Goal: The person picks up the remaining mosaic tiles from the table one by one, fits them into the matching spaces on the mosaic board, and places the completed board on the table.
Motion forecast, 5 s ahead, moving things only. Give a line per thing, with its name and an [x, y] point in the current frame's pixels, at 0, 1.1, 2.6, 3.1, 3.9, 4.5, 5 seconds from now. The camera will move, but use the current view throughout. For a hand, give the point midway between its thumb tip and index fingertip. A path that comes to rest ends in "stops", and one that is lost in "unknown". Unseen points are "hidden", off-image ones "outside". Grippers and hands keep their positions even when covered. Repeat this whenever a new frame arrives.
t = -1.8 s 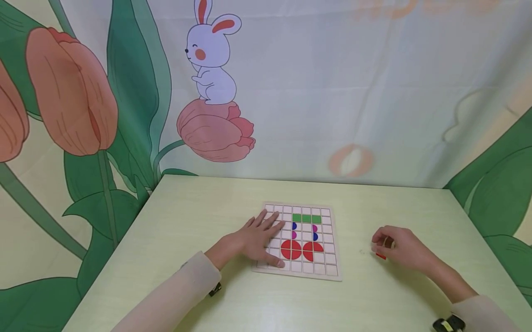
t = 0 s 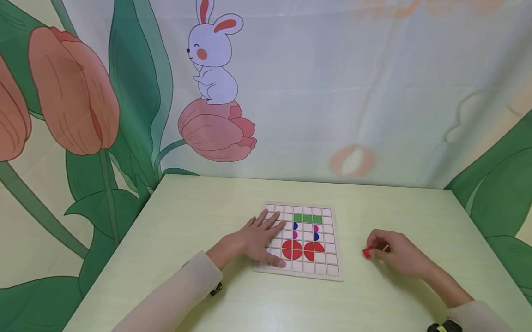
red quarter-circle mosaic tile: [367, 253] [322, 252] [318, 255] [318, 257] [318, 257] [318, 257] hidden
right hand: [359, 244] [317, 245] [315, 249] stops

